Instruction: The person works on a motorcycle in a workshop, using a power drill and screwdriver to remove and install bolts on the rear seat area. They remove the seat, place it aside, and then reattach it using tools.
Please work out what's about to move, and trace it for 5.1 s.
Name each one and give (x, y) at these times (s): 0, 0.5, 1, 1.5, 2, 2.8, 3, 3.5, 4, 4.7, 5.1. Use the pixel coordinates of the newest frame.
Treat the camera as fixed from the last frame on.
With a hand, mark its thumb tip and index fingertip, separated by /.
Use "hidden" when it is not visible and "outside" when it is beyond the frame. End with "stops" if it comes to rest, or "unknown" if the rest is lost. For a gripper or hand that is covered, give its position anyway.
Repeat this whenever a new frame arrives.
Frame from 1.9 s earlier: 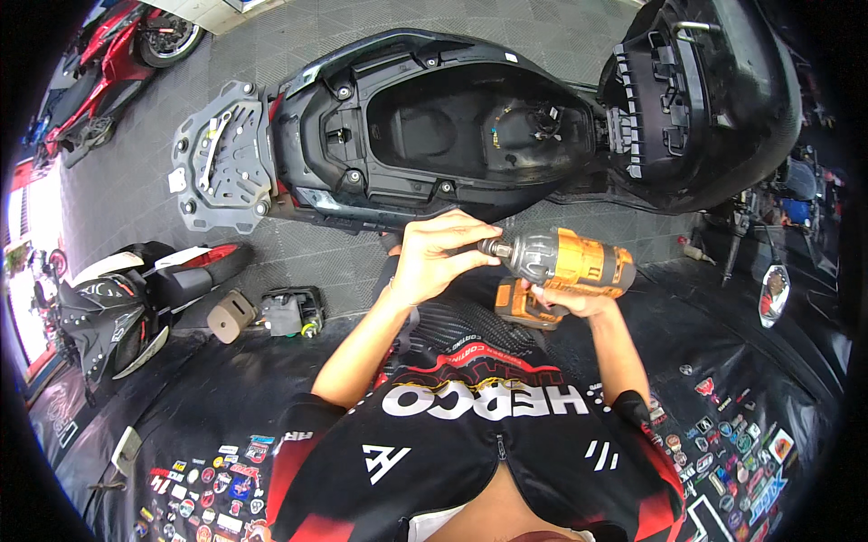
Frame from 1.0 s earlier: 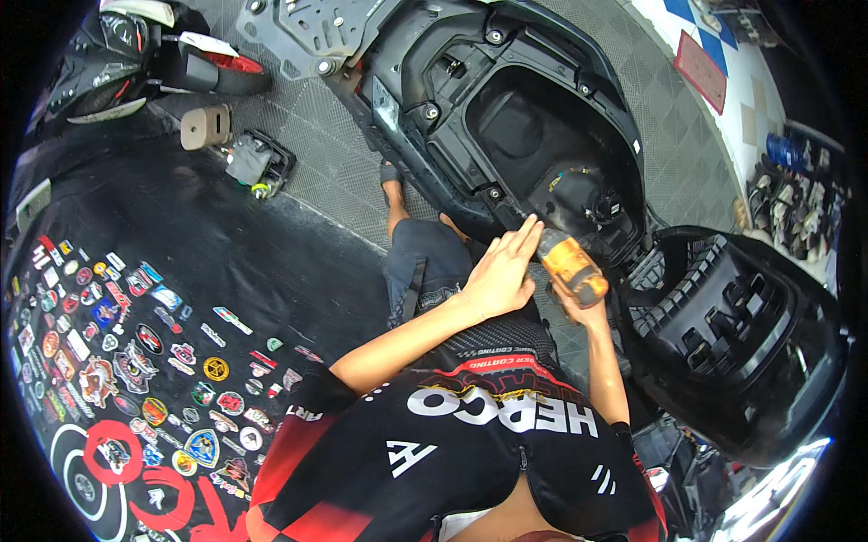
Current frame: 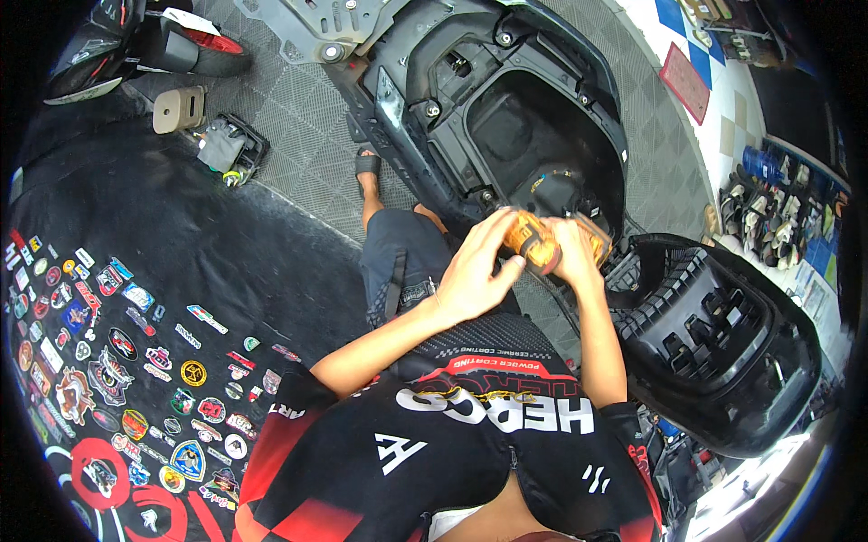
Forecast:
orange cordless impact driver: (540, 243) (535, 248) (531, 259) (533, 259) (532, 252) (533, 264) (531, 265) (531, 266) (531, 269) (538, 256) (608, 219)
left hand: (518, 272)/(516, 216) (564, 259)/(561, 247) (560, 258)/(560, 246) (560, 253)/(558, 241) (559, 249)/(558, 237) (566, 260)/(561, 247) (563, 262)/(559, 249) (563, 262)/(558, 252) (563, 265)/(560, 252) (552, 234)/(535, 227) (644, 200)/(629, 181)
right hand: (541, 246)/(545, 225) (534, 255)/(536, 239) (517, 248)/(525, 229) (515, 246)/(521, 227) (514, 242)/(520, 220) (521, 255)/(530, 232) (518, 257)/(528, 234) (516, 256)/(522, 234) (518, 255)/(524, 237) (514, 266)/(526, 247) (589, 215)/(597, 203)

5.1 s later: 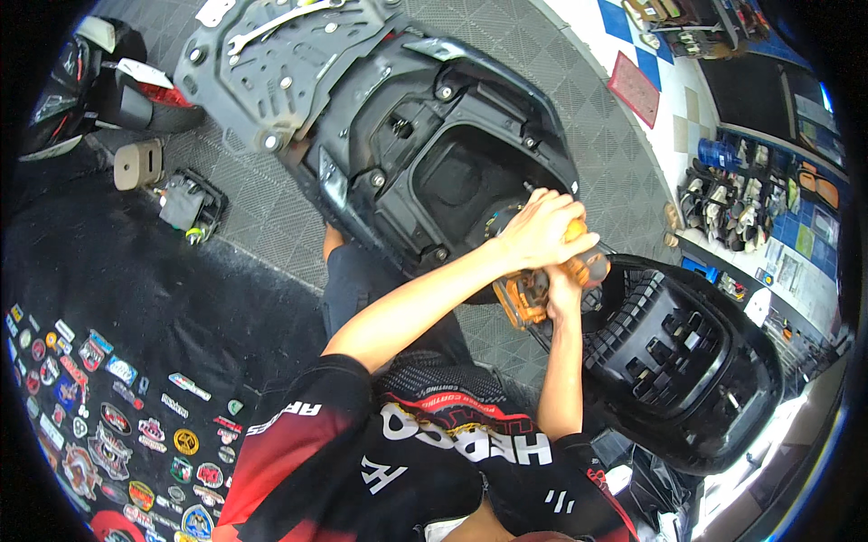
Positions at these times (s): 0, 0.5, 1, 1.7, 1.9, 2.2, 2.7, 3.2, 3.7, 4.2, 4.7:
orange cordless impact driver: (559, 260) (565, 211) (585, 204) (586, 207) (583, 206) (595, 201) (532, 169) (523, 154) (525, 165) (518, 168) (509, 168)
left hand: (591, 242)/(577, 223) (594, 184)/(579, 175) (624, 180)/(618, 177) (626, 181)/(619, 178) (621, 173)/(610, 166) (615, 168)/(596, 166) (545, 133)/(527, 124) (523, 106)/(517, 99) (562, 116)/(558, 116) (559, 116)/(556, 119) (558, 122)/(556, 124)
right hand: (540, 257)/(548, 242) (551, 205)/(548, 206) (577, 203)/(580, 186) (572, 194)/(573, 190) (565, 194)/(568, 192) (573, 206)/(576, 198) (504, 181)/(512, 165) (502, 162)/(510, 144) (516, 164)/(526, 141) (511, 166)/(522, 144) (501, 149)/(512, 129)

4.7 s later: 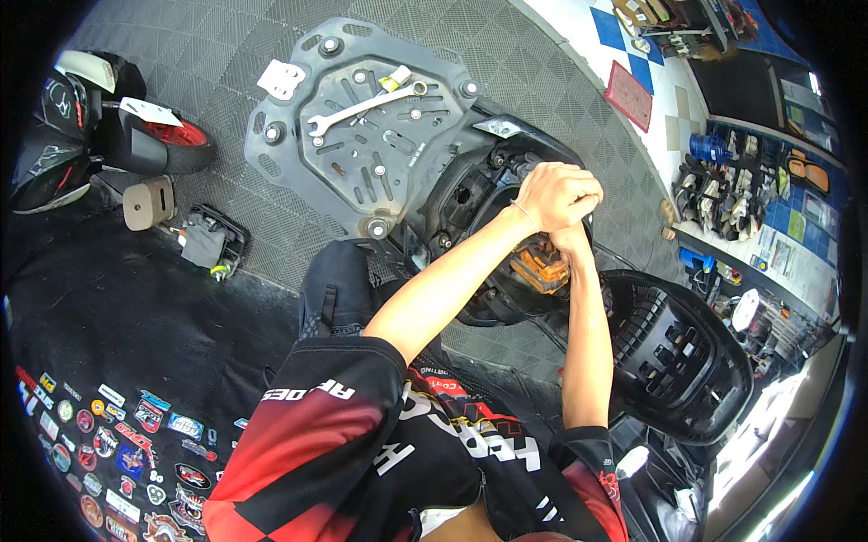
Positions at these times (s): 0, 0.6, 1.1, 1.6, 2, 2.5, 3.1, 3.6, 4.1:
orange cordless impact driver: (549, 225) (542, 196) (540, 192) (518, 403) (528, 377) (514, 212) (527, 248) stops
left hand: (595, 199)/(592, 197) (544, 167)/(537, 155) (555, 158)/(535, 156) (500, 425)/(536, 384) (526, 410)/(538, 374) (528, 216)/(502, 217) (527, 258)/(517, 240) outside/(422, 534) (227, 483)/(226, 474)
right hand: (539, 204)/(545, 183) (521, 200)/(523, 197) (521, 196)/(523, 202) (496, 417)/(507, 390) (537, 416)/(564, 395) (505, 451)/(510, 444) (519, 408)/(519, 396) (283, 431)/(273, 420) (110, 388)/(109, 371)

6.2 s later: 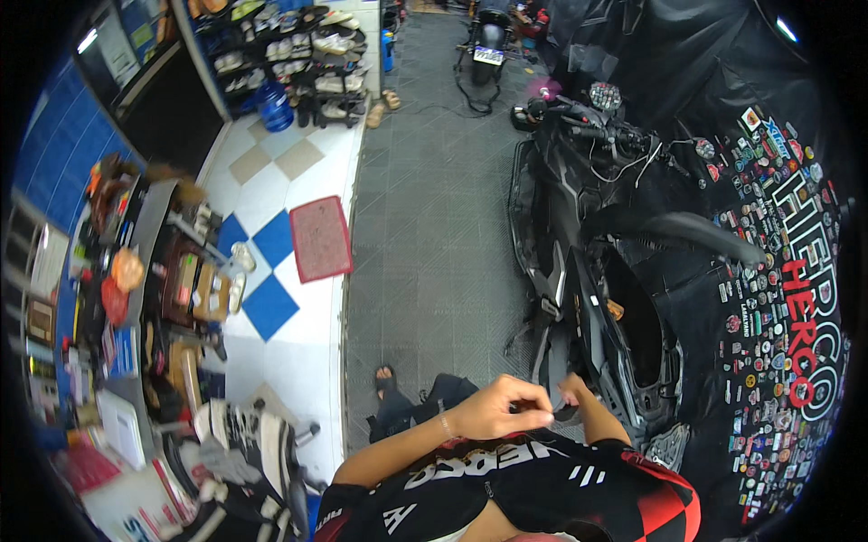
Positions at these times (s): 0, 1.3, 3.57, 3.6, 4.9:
blue-handled screwdriver: hidden hidden (524, 15) (524, 15) (502, 57)
left hand: (554, 425)/(549, 425) outside (526, 16)/(523, 18) (526, 19)/(523, 22) (504, 59)/(502, 62)
right hand: (567, 390)/(573, 391) outside (543, 12)/(543, 15) (540, 13)/(539, 15) (536, 44)/(537, 43)

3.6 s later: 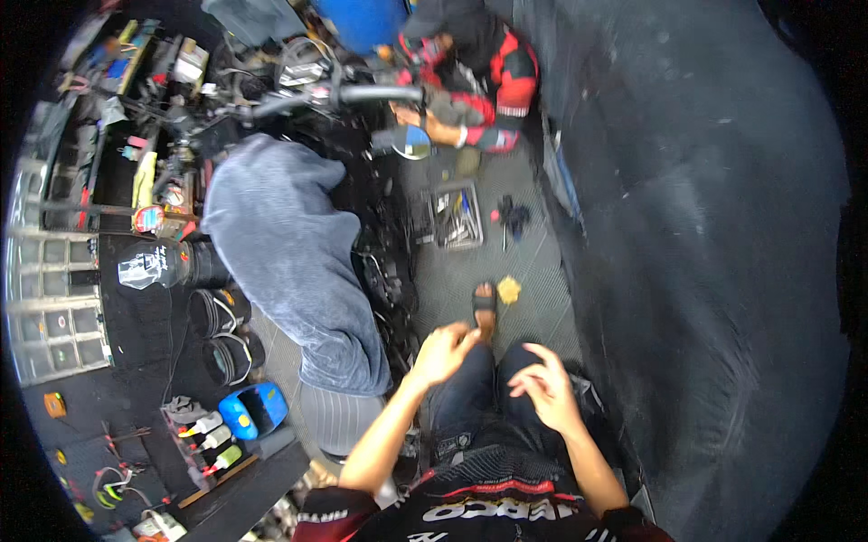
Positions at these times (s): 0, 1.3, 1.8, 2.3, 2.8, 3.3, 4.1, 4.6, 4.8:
blue-handled screwdriver: (467, 213) (458, 216) (519, 272) (483, 327) (451, 462) outside outside outside outside
left hand: (476, 335)/(468, 344) (463, 221)/(462, 232) (522, 299)/(520, 303) (549, 361)/(549, 363) (498, 431)/(497, 429) (483, 488)/(487, 485) outside outside outside
right hand: (535, 361)/(535, 344) (542, 253)/(544, 263) (507, 249)/(520, 254) (486, 354)/(488, 356) (441, 517)/(448, 510) outside outside outside outside

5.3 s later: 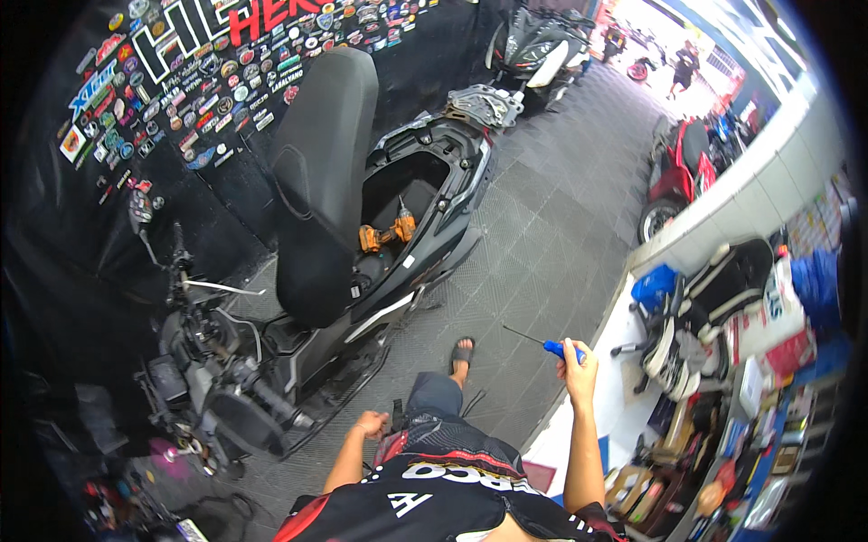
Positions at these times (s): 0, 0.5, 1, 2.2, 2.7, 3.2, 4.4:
blue-handled screwdriver: (547, 346) (532, 204) (490, 175) (487, 170) (458, 159) stops
left hand: (387, 415)/(385, 425) (477, 208)/(489, 220) (463, 177)/(474, 185) (465, 175)/(479, 181) (458, 184)/(452, 180) stops
right hand: (565, 345)/(559, 350) (543, 215)/(540, 203) (503, 168)/(491, 158) (493, 163)/(483, 154) (453, 142)/(470, 136) (471, 145)/(468, 142) (464, 140)/(451, 139)

